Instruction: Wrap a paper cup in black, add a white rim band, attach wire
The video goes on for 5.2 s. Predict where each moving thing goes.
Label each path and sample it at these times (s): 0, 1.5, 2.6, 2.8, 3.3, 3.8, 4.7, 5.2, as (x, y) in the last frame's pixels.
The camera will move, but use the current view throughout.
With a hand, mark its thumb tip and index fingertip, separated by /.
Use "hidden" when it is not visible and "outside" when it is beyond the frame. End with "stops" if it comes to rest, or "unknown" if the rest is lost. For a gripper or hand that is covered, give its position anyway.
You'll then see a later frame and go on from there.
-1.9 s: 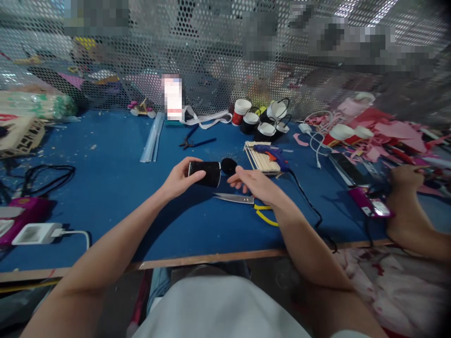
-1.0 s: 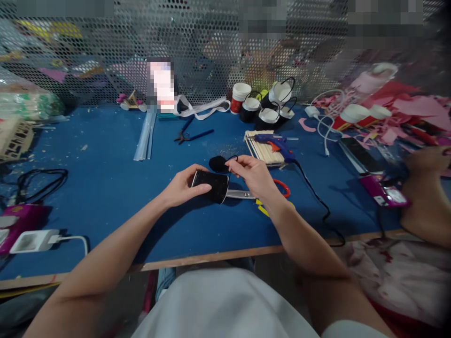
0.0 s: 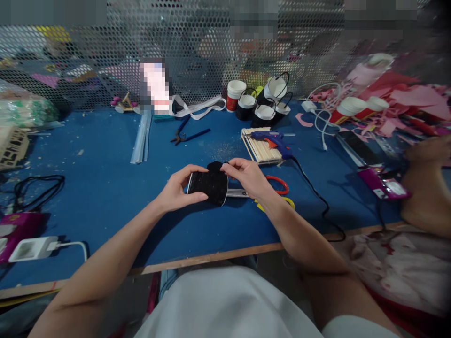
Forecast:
black yarn-wrapped paper cup: (209, 187) (207, 170) (202, 181) (197, 178) (196, 176) (196, 177) (187, 181) (195, 187)
black yarn ball: (215, 167) (215, 167) (215, 167) (215, 167) (215, 167) (215, 167) (209, 175) (201, 162)
blue hot glue gun: (273, 140) (273, 140) (273, 140) (273, 140) (278, 141) (282, 129) (233, 156) (256, 147)
left hand: (208, 196)/(207, 173) (209, 185)/(201, 161) (210, 195)/(203, 165) (208, 191)/(200, 163) (201, 187)/(198, 162) (200, 188)/(200, 164) (190, 188)/(194, 169) (198, 196)/(202, 176)
right hand: (223, 167)/(223, 172) (222, 171)/(220, 171) (213, 191)/(214, 189) (212, 187)/(212, 182) (281, 142)/(284, 138) (281, 145)/(291, 135) (225, 169)/(221, 167) (240, 160)/(238, 158)

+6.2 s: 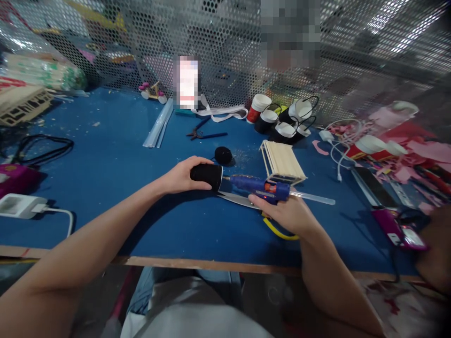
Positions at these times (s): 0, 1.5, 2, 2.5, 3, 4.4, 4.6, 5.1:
blue hot glue gun: (262, 189) (263, 191) (265, 191) (264, 186) (266, 184) (265, 190) (270, 186) (271, 180)
left hand: (211, 187)/(213, 165) (212, 190)/(214, 165) (211, 192)/(215, 166) (211, 192)/(217, 166) (210, 190)/(220, 168) (211, 191)/(218, 165) (211, 191)/(220, 167) (212, 190)/(222, 171)

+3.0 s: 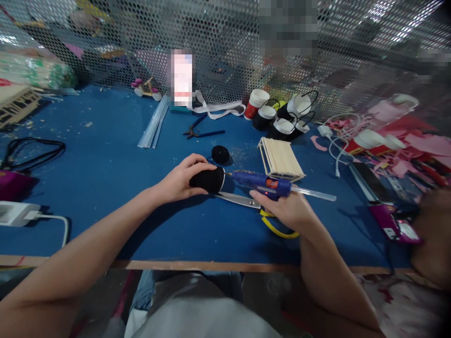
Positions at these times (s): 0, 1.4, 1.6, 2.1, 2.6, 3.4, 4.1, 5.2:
black yarn-wrapped paper cup: (209, 179) (208, 179) (209, 180) (212, 180) (210, 179) (210, 182) (215, 195) (215, 193)
blue hot glue gun: (264, 184) (263, 191) (268, 186) (269, 180) (271, 184) (296, 147) (294, 156) (294, 156)
left hand: (208, 191)/(217, 169) (209, 192)/(215, 166) (209, 192)/(217, 168) (210, 192)/(219, 172) (209, 190)/(218, 168) (213, 196)/(211, 168) (216, 213)/(227, 168) (220, 206)/(220, 179)
right hand: (252, 193)/(263, 203) (255, 198)/(255, 199) (256, 199)/(254, 199) (255, 192)/(257, 195) (256, 195)/(266, 205) (289, 151)/(298, 160) (245, 167)/(235, 176) (243, 169)/(233, 172)

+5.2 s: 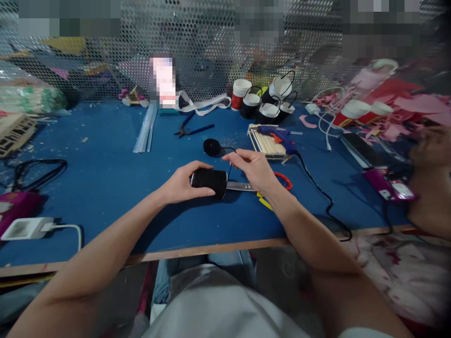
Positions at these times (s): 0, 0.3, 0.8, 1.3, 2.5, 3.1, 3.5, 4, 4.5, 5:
black yarn ball: (211, 147) (211, 147) (211, 147) (211, 147) (211, 147) (211, 147) (209, 146) (216, 147) (212, 108) (201, 106)
left hand: (214, 193)/(212, 169) (214, 197)/(214, 170) (215, 199)/(217, 169) (215, 199)/(218, 169) (216, 199)/(219, 168) (214, 193)/(214, 164) (211, 198)/(219, 176) (212, 200)/(220, 179) (211, 191)/(216, 170) (210, 189)/(214, 167)
right hand: (230, 155)/(223, 160) (229, 157)/(222, 162) (226, 160)/(221, 166) (224, 162)/(219, 167) (226, 159)/(222, 170) (222, 168)/(226, 179) (207, 156)/(206, 135) (215, 158)/(218, 138) (217, 121)/(224, 122) (225, 150)/(226, 146)

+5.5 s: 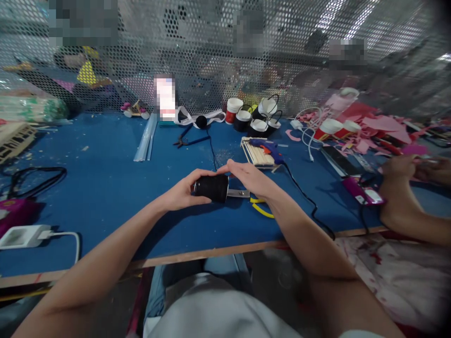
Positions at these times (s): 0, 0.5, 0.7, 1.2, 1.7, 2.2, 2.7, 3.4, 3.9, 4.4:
black yarn-wrapped paper cup: (211, 188) (213, 189) (213, 188) (213, 189) (211, 188) (206, 179) (201, 176) stops
blue hot glue gun: (268, 147) (268, 147) (268, 147) (268, 147) (268, 147) (268, 146) (250, 153) (243, 175) stops
left hand: (212, 201)/(216, 174) (212, 203)/(216, 178) (211, 200)/(217, 178) (212, 199)/(212, 176) (212, 196)/(214, 176) (208, 187)/(206, 167) (203, 185)/(203, 164) (199, 182)/(199, 163) stops
right hand: (228, 162)/(217, 173) (222, 146)/(221, 164) (220, 166)/(220, 180) (209, 166)/(210, 169) (236, 147)/(235, 156) (269, 154)/(274, 149) (243, 166)/(241, 166) (238, 182)/(238, 184) stops

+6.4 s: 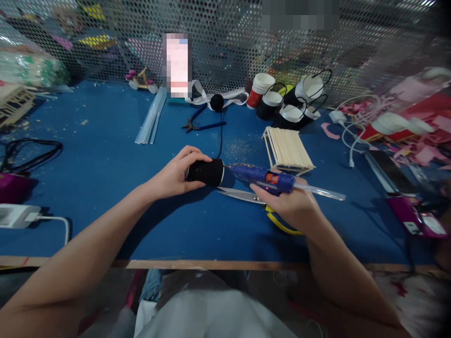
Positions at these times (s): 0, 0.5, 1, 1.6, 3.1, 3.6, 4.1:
black yarn-wrapped paper cup: (206, 172) (204, 169) (202, 166) (197, 156) (217, 177) (217, 181) (219, 185)
blue hot glue gun: (265, 177) (265, 182) (279, 173) (294, 145) (308, 150) stops
left hand: (203, 184)/(212, 161) (205, 179)/(207, 156) (204, 176)/(204, 153) (200, 162)/(198, 144) (213, 191)/(219, 153) (216, 196)/(218, 164) (216, 202)/(222, 168)
right hand: (257, 184)/(257, 187) (256, 187)/(255, 189) (261, 183)/(261, 182) (283, 153)/(285, 168) (228, 163)/(230, 166) (243, 159)/(239, 151) (243, 160)/(239, 154)

